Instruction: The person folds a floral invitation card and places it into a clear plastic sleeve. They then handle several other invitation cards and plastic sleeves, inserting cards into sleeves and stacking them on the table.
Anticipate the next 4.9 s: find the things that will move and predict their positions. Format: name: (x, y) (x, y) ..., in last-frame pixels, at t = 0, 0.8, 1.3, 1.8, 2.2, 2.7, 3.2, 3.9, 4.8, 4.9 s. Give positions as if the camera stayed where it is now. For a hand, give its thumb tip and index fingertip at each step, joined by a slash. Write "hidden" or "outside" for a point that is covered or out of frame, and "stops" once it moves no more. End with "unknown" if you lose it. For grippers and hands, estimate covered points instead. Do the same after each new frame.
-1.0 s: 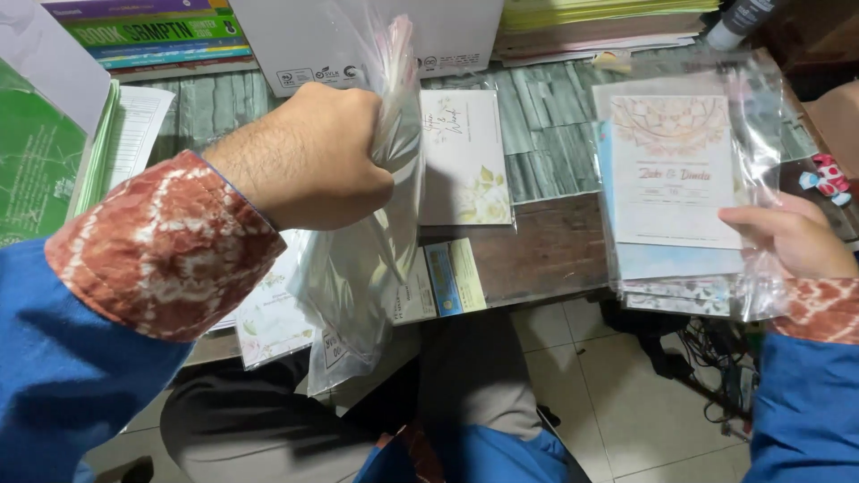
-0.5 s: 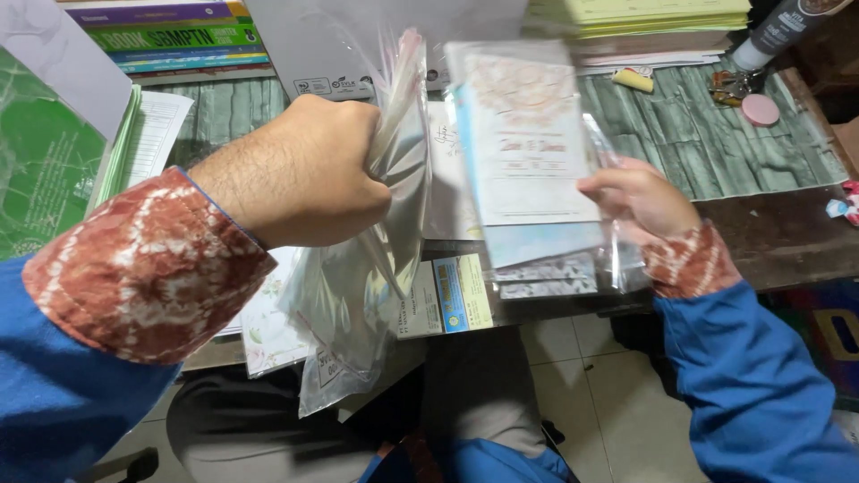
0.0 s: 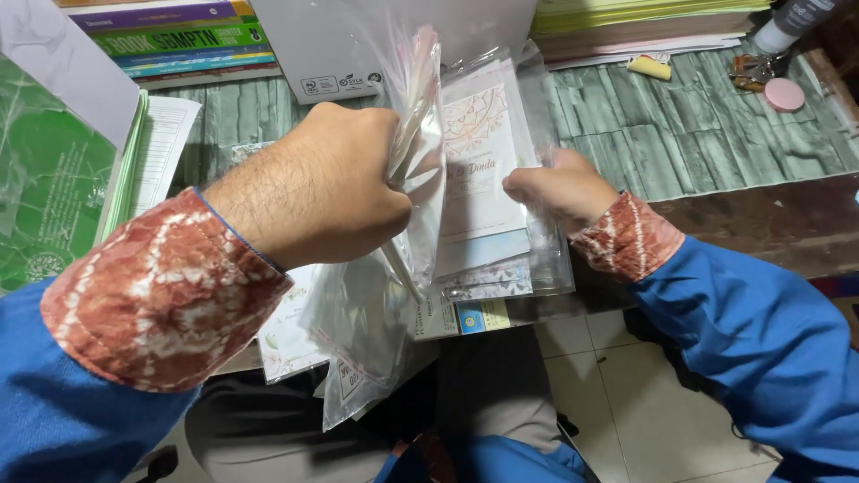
bundle of clear plastic sleeves: (396, 241) (409, 258) (510, 199) (526, 123) stops
sleeved white mandala invitation card: (472, 164) (537, 165) (632, 163) (729, 160) (482, 235) (555, 215) (601, 228) (774, 152) stops
sleeved blue invitation card: (481, 250) (545, 257) (624, 286) (700, 314) (491, 337) (542, 324) (561, 237) (585, 237) stops
stack of sleeved floral invitation cards: (483, 278) (551, 283) (630, 318) (713, 356) (513, 378) (554, 368) (584, 353) (562, 231) stops
left hand: (373, 194)/(373, 186) (433, 192)/(410, 194) (592, 238)/(574, 232) (531, 243)/(521, 254) (435, 262)/(436, 236) (502, 238)/(488, 214) (521, 245)/(511, 217) (494, 244)/(443, 192) (545, 332)/(502, 263) (549, 326)/(513, 261)
right hand: (504, 182)/(523, 157) (583, 184)/(589, 180) unknown

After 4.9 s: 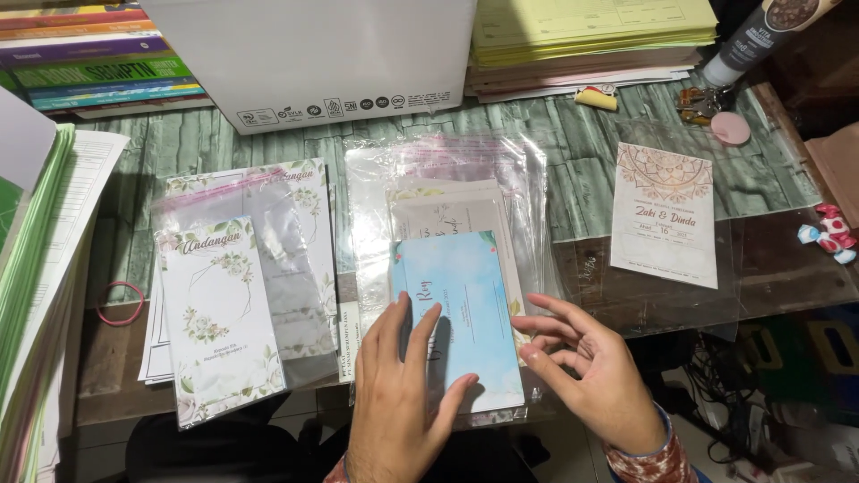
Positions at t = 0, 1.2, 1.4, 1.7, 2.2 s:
sleeved blue invitation card: (454, 322) (581, 316) (711, 258) (673, 233) (673, 233)
left hand: (473, 375)/(436, 307) (630, 453)/(648, 423) (544, 411)/(524, 316) (482, 380)/(490, 341) (478, 411)/(482, 390)
right hand: (523, 352)/(526, 299) (624, 337)/(604, 315) (745, 281)/(737, 260) (739, 263)/(768, 239) (554, 355)/(549, 339)

